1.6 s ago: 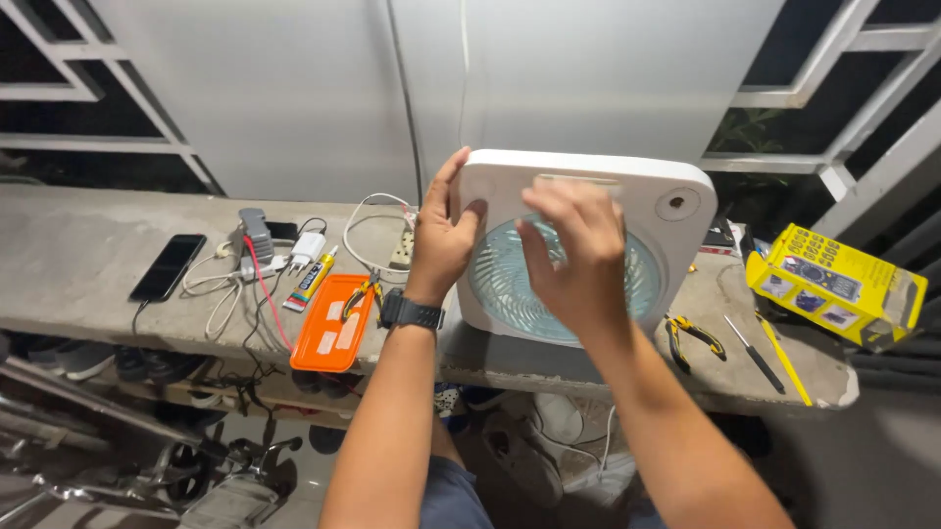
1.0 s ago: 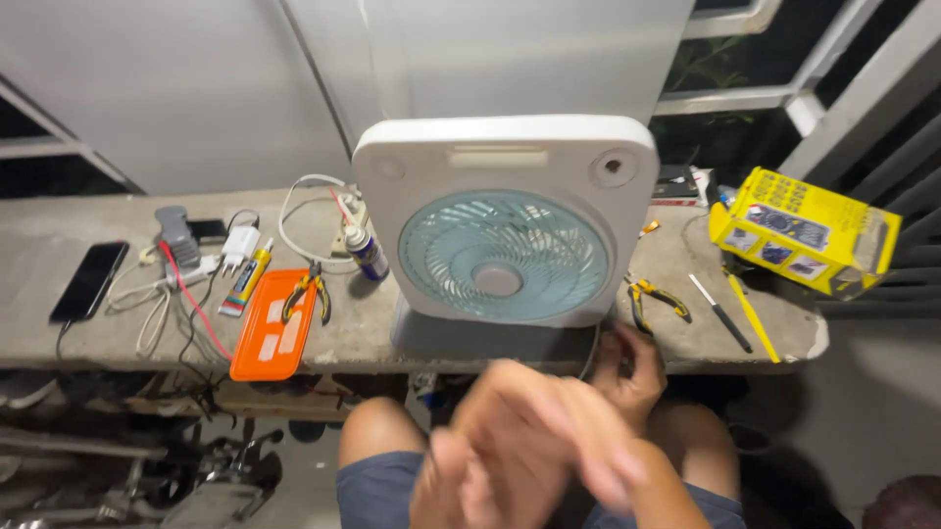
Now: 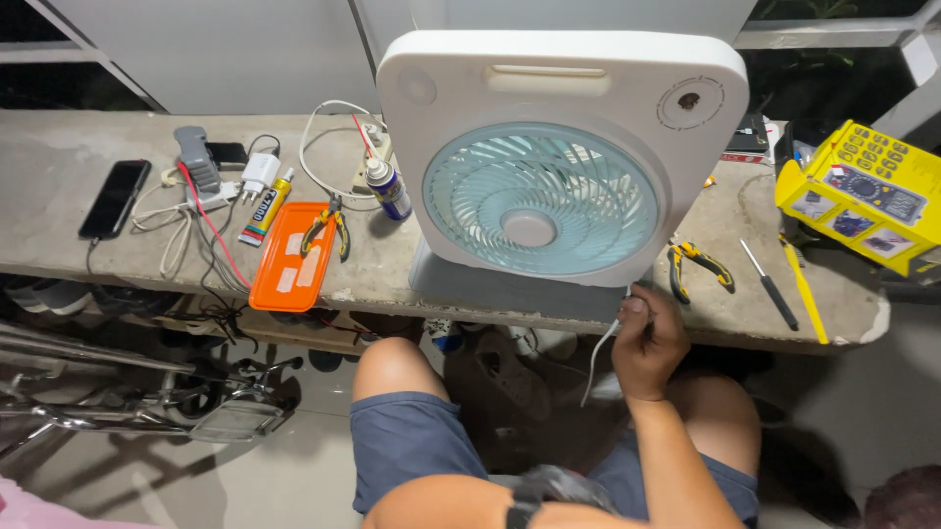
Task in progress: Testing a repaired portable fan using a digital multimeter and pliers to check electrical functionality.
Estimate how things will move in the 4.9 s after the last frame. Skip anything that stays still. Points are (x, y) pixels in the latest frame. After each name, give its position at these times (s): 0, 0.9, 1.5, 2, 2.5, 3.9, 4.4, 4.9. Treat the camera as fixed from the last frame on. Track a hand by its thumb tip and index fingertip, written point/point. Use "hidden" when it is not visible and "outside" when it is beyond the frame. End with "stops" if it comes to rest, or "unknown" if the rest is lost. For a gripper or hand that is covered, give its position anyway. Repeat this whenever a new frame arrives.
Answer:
left hand: outside (433, 230)/(424, 204) (426, 229)/(424, 208) (423, 229)/(425, 208) (428, 230)/(424, 212) (414, 232)/(426, 208) stops
right hand: (645, 300)/(634, 288) (675, 245)/(686, 211) (628, 275)/(641, 246) (626, 280)/(645, 249) (627, 280)/(647, 249) (633, 274)/(650, 243) (633, 276)/(650, 244) (717, 147)/(731, 132)

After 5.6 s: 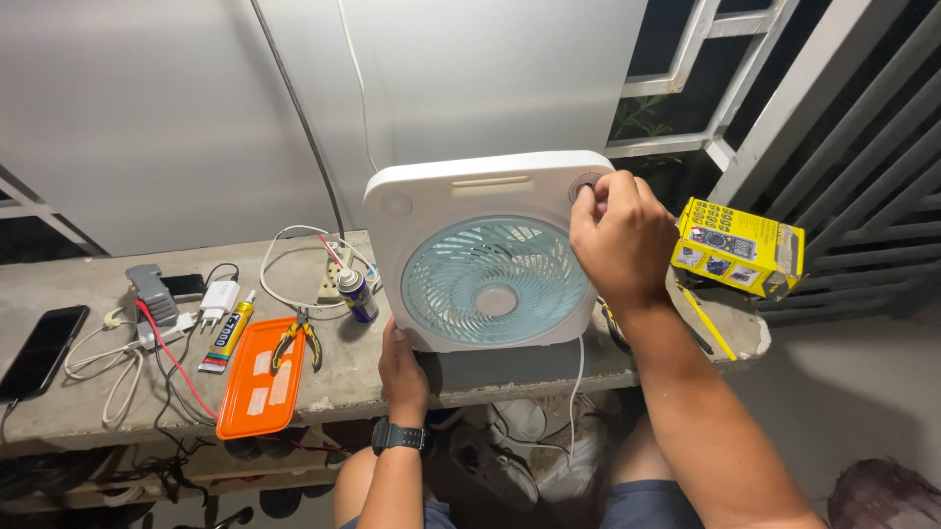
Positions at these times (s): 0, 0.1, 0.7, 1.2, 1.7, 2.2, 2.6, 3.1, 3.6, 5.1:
yellow and black pliers: (297, 338) (297, 338) (297, 338) (297, 338) (297, 338) (297, 338) (297, 338) (297, 338) (289, 331) (608, 403)
white fan power cord with plug: (575, 389) (575, 389) (575, 389) (575, 389) (575, 389) (575, 389) (575, 389) (575, 389) (575, 389) (576, 412)
left hand: (392, 331)/(397, 311) (393, 330)/(398, 311) (392, 329)/(396, 309) (399, 331)/(398, 310) (393, 329)/(394, 309) (397, 329)/(397, 309) (395, 327)/(394, 308) (406, 331)/(392, 315) (304, 331)/(277, 323) (537, 422)/(546, 428)
right hand: (593, 190)/(598, 193) (588, 189)/(593, 190) (589, 187)/(589, 195) (591, 186)/(589, 196) (604, 206)/(605, 221) (592, 330)/(605, 301) (657, 295)/(660, 283) (577, 357)/(580, 352) (480, 382)/(478, 380) (606, 418)/(588, 385)

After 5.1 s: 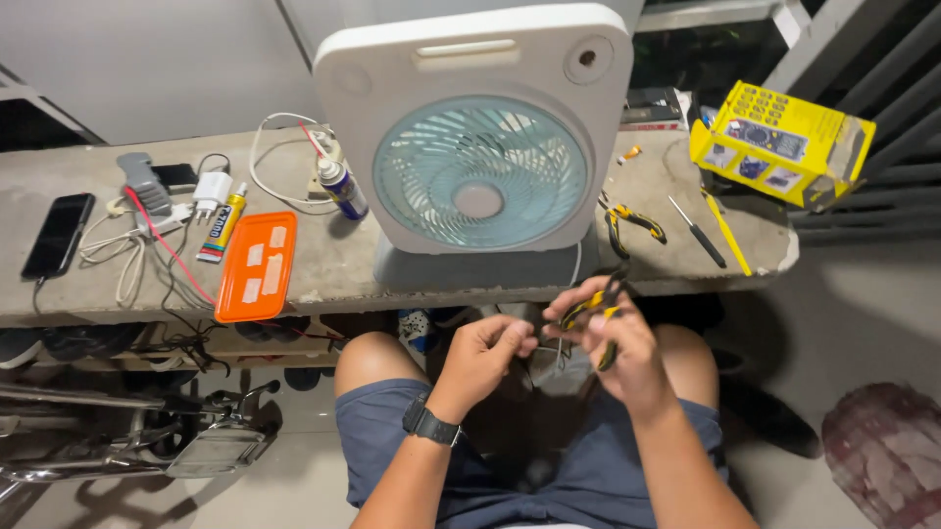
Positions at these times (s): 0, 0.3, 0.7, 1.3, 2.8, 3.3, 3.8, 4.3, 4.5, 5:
yellow and black pliers: (600, 309) (596, 335) (552, 365) (592, 301) (448, 303) (435, 296) (479, 291) (465, 315) stops
white fan power cord with plug: (566, 316) (562, 317) (514, 305) (489, 325) (397, 287) (401, 272) (384, 349) (398, 289) stops
left hand: (524, 323)/(534, 329) (565, 375)/(557, 337) (535, 336)/(533, 338) (453, 399)/(461, 408) (355, 308)/(360, 296) (413, 312)/(402, 284) (279, 223)/(278, 209) (312, 171)/(322, 165) (298, 175)/(329, 160) (293, 184)/(326, 168)
right hand: (593, 323)/(580, 289) (568, 338)/(562, 316) (534, 385)/(525, 357) (576, 284)/(560, 268) (414, 305)/(416, 308) (396, 295)/(387, 293) (447, 285)/(442, 273) (448, 318)/(439, 303) stops

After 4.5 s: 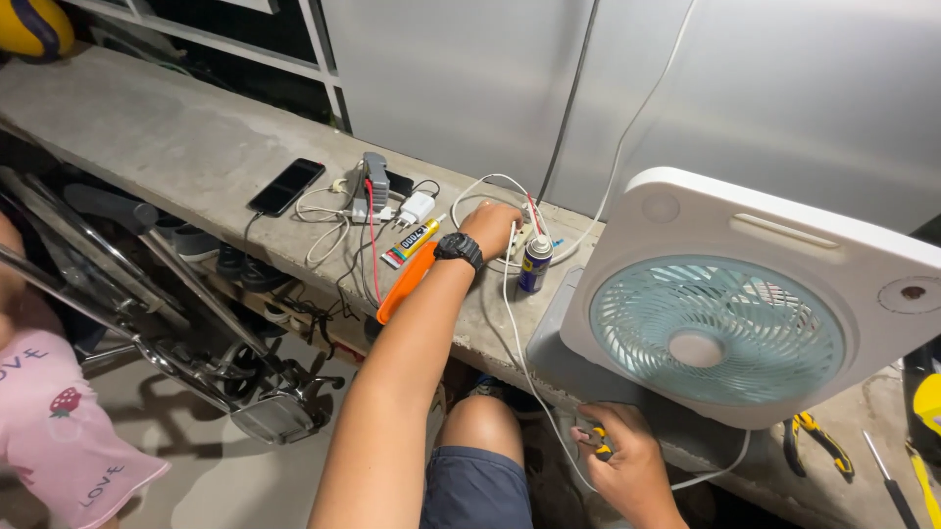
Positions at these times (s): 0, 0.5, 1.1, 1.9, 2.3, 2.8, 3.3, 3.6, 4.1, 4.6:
yellow and black pliers: (600, 439) (599, 433) (656, 426) (738, 460) (725, 456) (718, 464) (820, 460) (900, 447) (922, 383) (922, 356)
white fan power cord with plug: (526, 370) (524, 370) (564, 456) stops
left hand: (492, 230)/(520, 229) (484, 236)/(516, 235) (543, 303)/(544, 288) (567, 336)/(563, 300) stops
right hand: (585, 434)/(579, 414) (582, 427)/(578, 410) (637, 410)/(623, 407) (725, 458)/(723, 423) (703, 448)/(712, 429) (722, 461)/(707, 436) (861, 486)/(815, 435) outside/(914, 414) (928, 414)/(933, 374) (916, 369)/(893, 355)

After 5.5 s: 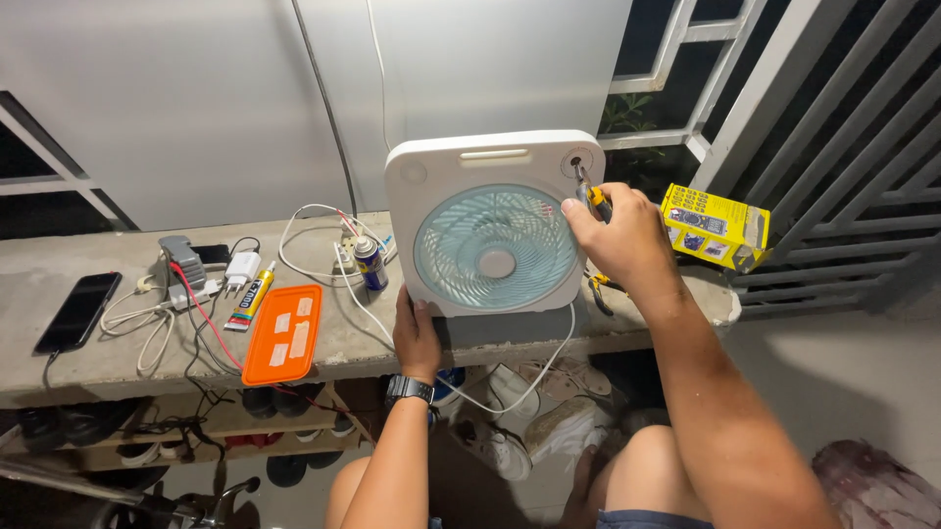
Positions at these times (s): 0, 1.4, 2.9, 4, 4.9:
right hand: (569, 203)/(598, 193) (581, 166)/(574, 193) (608, 160)/(580, 192) (599, 157)/(587, 189) (611, 158)/(593, 196)

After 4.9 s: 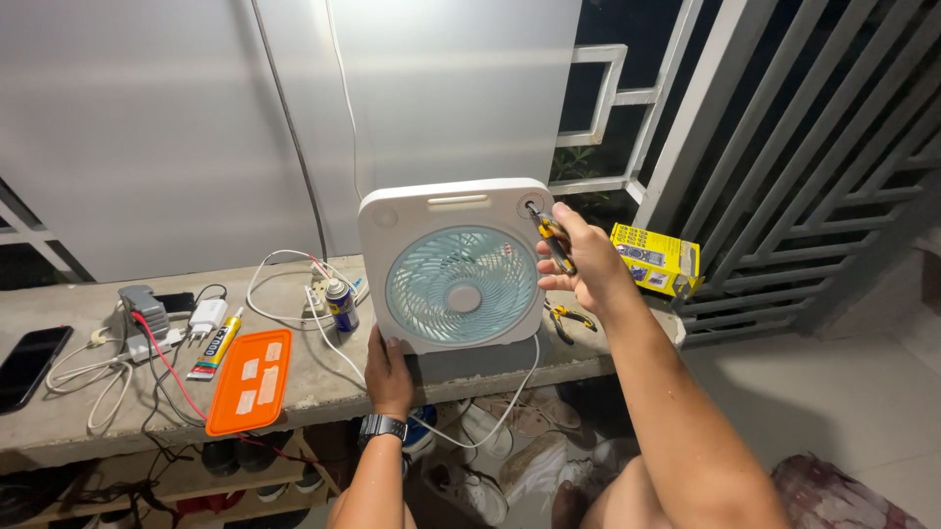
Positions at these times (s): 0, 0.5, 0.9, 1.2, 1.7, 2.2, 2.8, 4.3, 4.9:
yellow and black pliers: (548, 232) (554, 238) (546, 232) (546, 229) (546, 226) (545, 222) (556, 235) (483, 360) (484, 363)
right hand: (556, 201)/(545, 234) (573, 210)/(550, 237) (559, 203)/(543, 233) (557, 200)/(543, 231) (542, 199)/(545, 225) (522, 224)/(551, 220) (534, 242)/(568, 227) (488, 367)/(480, 346) (490, 369)/(479, 350)

